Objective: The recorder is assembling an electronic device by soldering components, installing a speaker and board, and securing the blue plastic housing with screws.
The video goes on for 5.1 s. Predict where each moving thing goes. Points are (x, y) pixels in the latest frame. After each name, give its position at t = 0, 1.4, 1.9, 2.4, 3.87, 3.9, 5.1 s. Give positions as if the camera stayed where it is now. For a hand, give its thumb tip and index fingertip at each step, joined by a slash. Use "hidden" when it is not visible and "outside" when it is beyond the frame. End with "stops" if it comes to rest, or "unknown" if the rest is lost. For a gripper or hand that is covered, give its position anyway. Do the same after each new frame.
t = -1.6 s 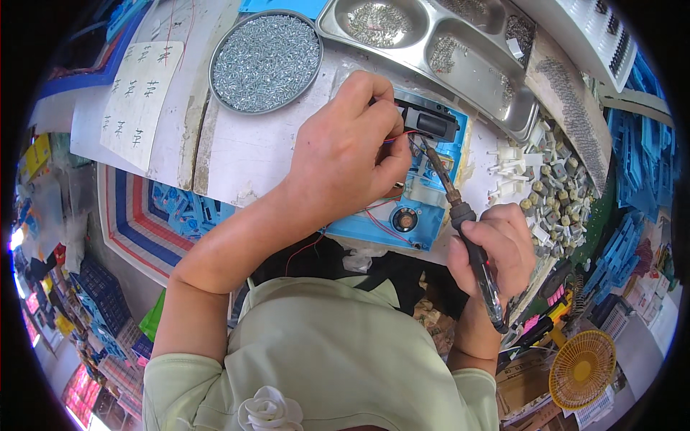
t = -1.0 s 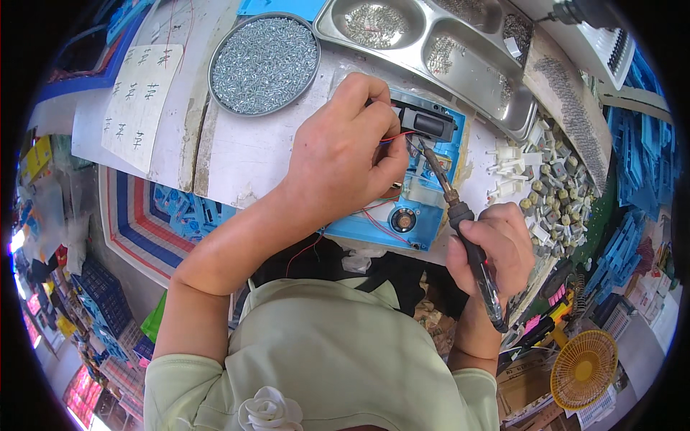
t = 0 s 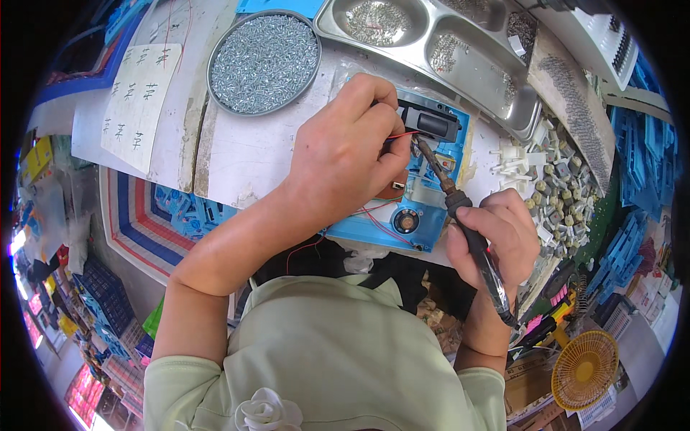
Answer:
soldering iron: (465, 215) (484, 229) (500, 234) (540, 268) (485, 264) stops
left hand: (398, 140)/(392, 130) (398, 141)/(391, 131) (397, 138)/(397, 126) (423, 190)/(426, 183) (395, 202)/(403, 196) (395, 202)/(403, 196) (390, 208)/(399, 200)
right hand: (451, 218)/(462, 207) (462, 233)/(481, 218) (472, 240)/(496, 227) (511, 269)/(537, 260) (471, 273)/(475, 253) (470, 272)/(474, 253) (476, 270)/(485, 251)

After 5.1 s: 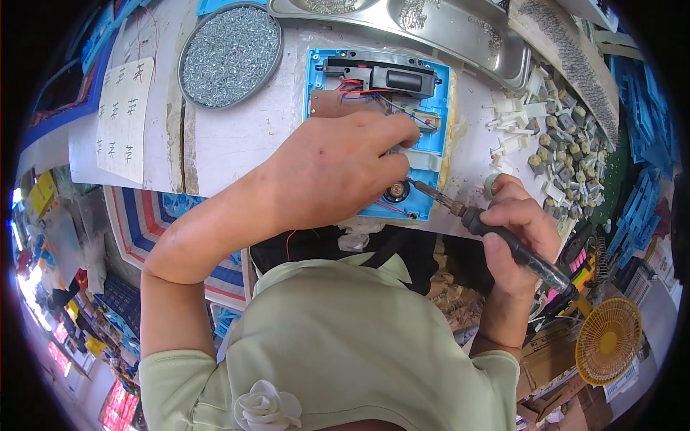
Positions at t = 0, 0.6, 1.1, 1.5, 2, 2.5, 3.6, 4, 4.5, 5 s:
soldering iron: (483, 226) (482, 218) (596, 307) (592, 324) (601, 284) stops
left hand: (379, 179)/(385, 169) (379, 189)/(388, 174) (369, 173)/(380, 161) (366, 172)/(381, 165) (353, 149)/(378, 133) (383, 136)/(407, 123) (390, 139)/(408, 124) (390, 129)/(405, 114) (423, 98)/(435, 85) (212, 29)/(338, 69)
right hand: (480, 237)/(488, 215) (479, 225)/(483, 202) (594, 320)/(595, 314) (596, 314)/(597, 309) (431, 222)/(446, 214) (432, 125)/(454, 136) (556, 97)/(556, 86) unknown

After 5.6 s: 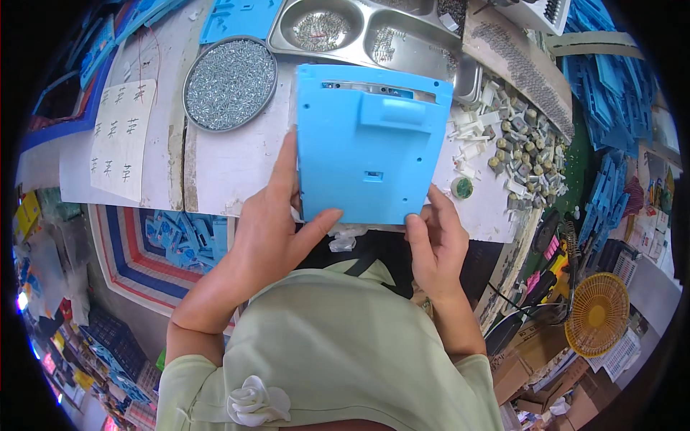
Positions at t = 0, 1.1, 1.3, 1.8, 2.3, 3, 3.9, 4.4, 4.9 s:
blue plastic back cover: (369, 145) (353, 149) stops
left hand: (328, 208)/(290, 125) (234, 116)/(225, 99) (235, 99)/(232, 92) (292, 108)/(282, 109) (299, 105)/(290, 103) (303, 114)/(306, 108) (383, 172)/(384, 182) (373, 126)/(369, 119) (385, 166)/(399, 150)
right hand: (408, 214)/(438, 168) (412, 193)/(408, 160) (284, 89)/(277, 72) (310, 45)/(318, 42) (427, 88)/(431, 93) (428, 105)/(429, 98) (393, 179)/(403, 161) (424, 98)/(425, 94) (438, 125)/(443, 118)

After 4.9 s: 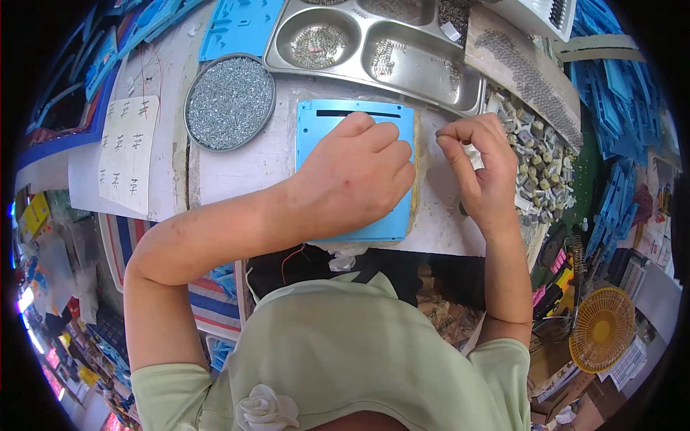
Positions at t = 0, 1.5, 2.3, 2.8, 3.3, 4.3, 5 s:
gray electric screwdriver: hidden hidden hidden (553, 303) (530, 236) (494, 337) (444, 336)
left hand: (386, 187)/(400, 170) (274, 50)/(269, 41) (241, 95)/(228, 96) (348, 223)/(348, 212) (243, 113)/(234, 97) (346, 209)/(333, 205) (352, 225)/(343, 219)
right hand: (442, 144)/(447, 137) (388, 216)/(392, 199) unknown

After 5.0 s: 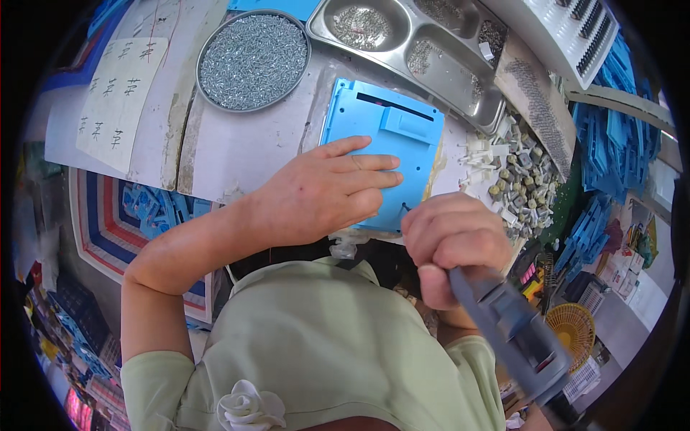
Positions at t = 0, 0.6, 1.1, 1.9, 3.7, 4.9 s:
gray electric screwdriver: (505, 323) (597, 225) (567, 102) (578, 132) (488, 272) (414, 333)
left hand: (359, 212)/(354, 205) (359, 216)/(356, 206) (369, 218)/(363, 206) (307, 109)/(305, 89) (326, 162)/(315, 153) (320, 202)/(318, 194)
right hand: (426, 265)/(455, 253) (520, 183)/(536, 166) (507, 100)/(511, 84) (506, 144)/(492, 72) (435, 285)/(413, 163) (345, 346)/(361, 248)

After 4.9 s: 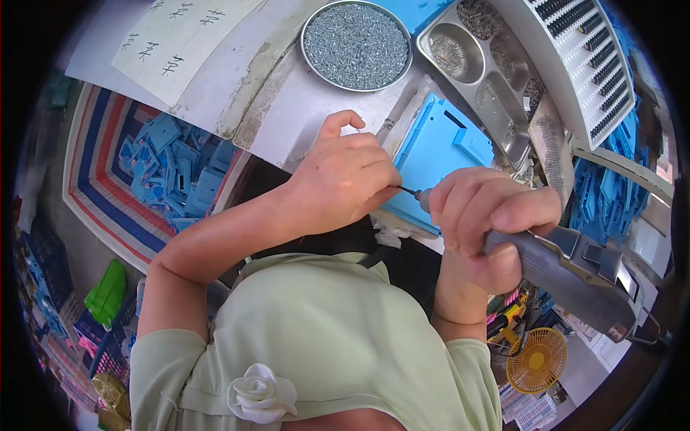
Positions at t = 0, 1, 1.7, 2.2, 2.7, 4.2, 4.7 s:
blue plastic back cover: (437, 156) (437, 156) (432, 170) (133, 185) hidden hidden hidden
gray electric screwdriver: (550, 264) (582, 267) (579, 289) (610, 278) (620, 236) (631, 169) (631, 169)
blue housing with circuit board and loose wires: hidden hidden hidden hidden hidden (443, 204) (427, 163)
left hand: (386, 193)/(395, 184) (431, 196)/(456, 183) (445, 157)/(471, 137) (132, 195)/(137, 193) outside (485, 197)/(506, 175) (388, 223)/(404, 207)
right hand: (503, 283)/(506, 220) (551, 247)/(565, 216) (537, 256)/(544, 231) (595, 267)/(602, 237) (593, 221)/(598, 184) (474, 208)/(489, 176) (471, 173)/(485, 167)

